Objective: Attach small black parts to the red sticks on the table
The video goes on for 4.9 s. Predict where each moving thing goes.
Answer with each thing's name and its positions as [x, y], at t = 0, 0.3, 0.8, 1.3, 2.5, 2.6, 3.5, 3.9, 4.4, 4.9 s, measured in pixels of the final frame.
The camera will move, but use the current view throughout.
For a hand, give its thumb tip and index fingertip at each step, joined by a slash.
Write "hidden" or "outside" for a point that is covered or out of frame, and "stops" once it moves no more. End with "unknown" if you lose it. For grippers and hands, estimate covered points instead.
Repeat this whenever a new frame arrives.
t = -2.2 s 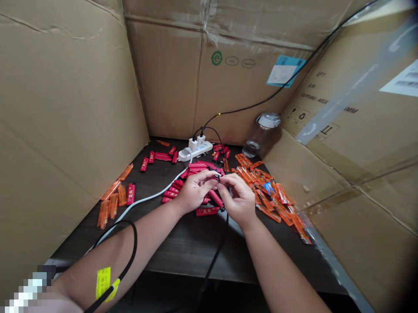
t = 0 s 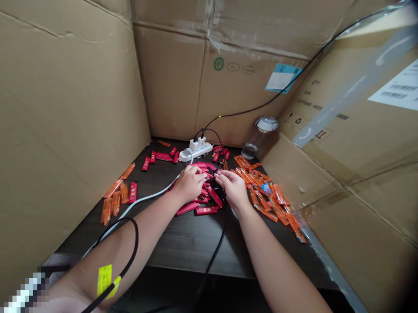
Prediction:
bunch of red sticks: [163, 156] [163, 156] [163, 156] hidden [174, 157] [173, 157] [158, 150] [147, 157] [152, 158] [153, 156]
left hand: [206, 180]/[208, 179] [209, 182]/[205, 181] [198, 167]/[196, 162] unknown
right hand: [220, 173]/[222, 172] [228, 174]/[230, 174] [227, 175]/[228, 175] [224, 177]/[222, 177] [225, 179]/[220, 181] [225, 179]/[221, 181] [226, 179]/[221, 181] [225, 179]/[221, 181] [222, 181]/[218, 183] [220, 183]/[217, 185]

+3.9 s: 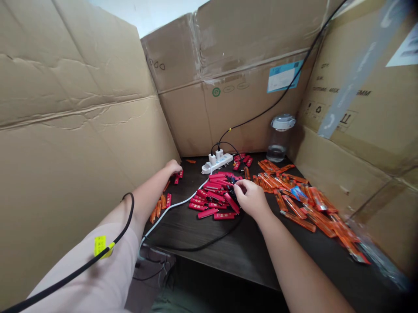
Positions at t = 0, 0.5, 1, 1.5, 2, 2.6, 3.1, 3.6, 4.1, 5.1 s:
bunch of red sticks: [178, 174] [182, 174] [181, 173] [169, 195] [174, 185] [180, 174] [181, 177] [181, 174] [185, 173] [224, 181]
left hand: [183, 174]/[178, 172] [187, 175]/[181, 174] [185, 177]/[181, 174] [172, 197]/[170, 192] [175, 196]/[173, 191] [185, 176]/[178, 174] [185, 177]/[182, 175] [184, 174]/[179, 169] [190, 172]/[185, 170] [227, 185]/[227, 177]
right hand: [236, 185]/[234, 187] [234, 187]/[233, 189] [233, 189]/[232, 191] [231, 192]/[231, 194] [230, 193]/[230, 196] [229, 195]/[229, 198] [228, 195]/[229, 199] [228, 195]/[229, 199] [228, 194]/[229, 198] [231, 183]/[232, 180]

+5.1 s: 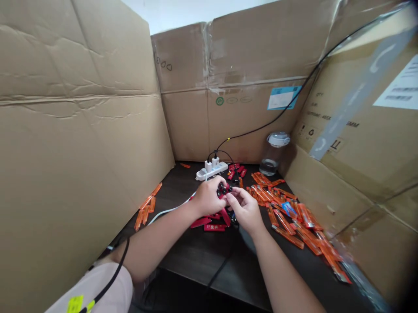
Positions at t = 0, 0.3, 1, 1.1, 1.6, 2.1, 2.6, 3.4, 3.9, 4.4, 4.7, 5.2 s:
bunch of red sticks: [222, 191] [222, 195] [215, 208] [214, 207] [212, 206] [215, 203] [217, 200] [213, 201] [212, 206] [215, 216] [216, 214] [216, 200]
left hand: [223, 196]/[224, 186] [227, 201]/[226, 192] [225, 204]/[222, 194] [223, 202]/[220, 192] [220, 196]/[214, 186] [225, 202]/[221, 185] [223, 207]/[225, 196] [224, 200]/[218, 190] [223, 212]/[224, 197] [219, 225]/[226, 209] [220, 223]/[228, 203] [225, 204]/[221, 188]
right hand: [228, 194]/[228, 190] [229, 193]/[226, 195] [230, 193]/[230, 195] [231, 193]/[231, 196] [233, 192]/[234, 197] [226, 195]/[227, 197] [227, 202]/[225, 206] [228, 200]/[226, 197] [226, 204]/[219, 200] [224, 219]/[218, 219] [229, 207]/[224, 206] [231, 196]/[227, 194]

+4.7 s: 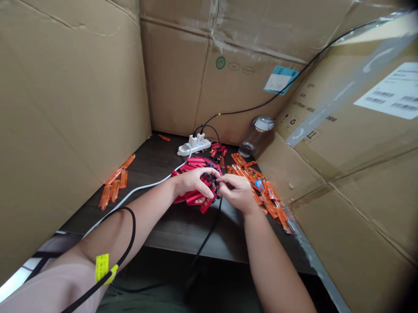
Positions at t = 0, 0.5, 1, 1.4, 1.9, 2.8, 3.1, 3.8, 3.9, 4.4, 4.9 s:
bunch of red sticks: [208, 190] [206, 176] [206, 174] [209, 177] [210, 179] [171, 159] [163, 167] [196, 166] [202, 169] [200, 175] [206, 176]
left hand: [213, 198]/[219, 180] [217, 180]/[213, 164] [214, 178]/[215, 166] [215, 181]/[219, 172] [213, 185]/[221, 177] [183, 161]/[182, 149] [170, 165]/[169, 155] [205, 160]/[199, 152] [214, 168]/[208, 160] [216, 168]/[207, 162] [215, 178]/[214, 169]
right hand: [220, 183]/[214, 183] [221, 173]/[217, 171] [219, 179]/[217, 178] [218, 181]/[220, 182] [218, 185]/[219, 186] [224, 167]/[225, 171] [216, 170]/[217, 172] [212, 177]/[210, 177] [208, 182]/[210, 180] [211, 180]/[211, 172] [218, 174]/[216, 174]

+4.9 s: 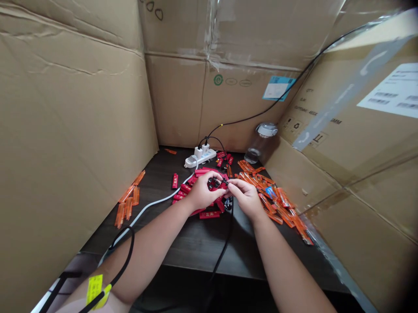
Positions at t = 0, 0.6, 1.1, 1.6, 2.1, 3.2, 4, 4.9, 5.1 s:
bunch of red sticks: [215, 189] [215, 195] [217, 194] [217, 193] [217, 193] [211, 195] stops
left hand: [224, 190]/[222, 181] [228, 197]/[226, 187] [230, 199]/[226, 189] [230, 196]/[227, 188] [232, 194]/[227, 186] [223, 187]/[223, 184] [223, 195]/[223, 197] [221, 208]/[221, 198] [221, 211]/[222, 199]
right hand: [227, 186]/[225, 186] [227, 189]/[227, 196] [228, 188]/[228, 195] [231, 186]/[229, 193] [231, 184]/[231, 193] [223, 183]/[222, 187] [228, 190]/[221, 190] [228, 200]/[221, 199] [228, 201]/[221, 199]

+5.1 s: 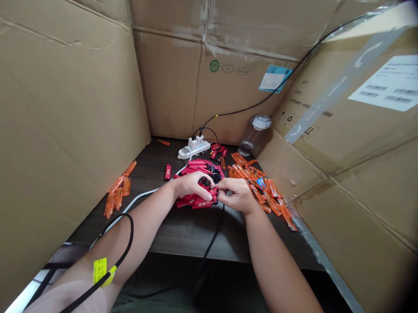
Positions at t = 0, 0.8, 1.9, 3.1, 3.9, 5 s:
bunch of red sticks: [204, 186] [209, 190] [209, 188] [206, 179] [201, 173] [206, 180]
left hand: [213, 200]/[214, 189] [213, 204]/[217, 194] [214, 202]/[218, 193] [220, 187]/[217, 180] [200, 173]/[207, 170] [217, 172]/[215, 166]
right hand: [220, 190]/[213, 189] [221, 194]/[221, 198] [227, 182]/[223, 181] [218, 184]/[220, 183] [226, 171]/[228, 172] [212, 181]/[211, 171]

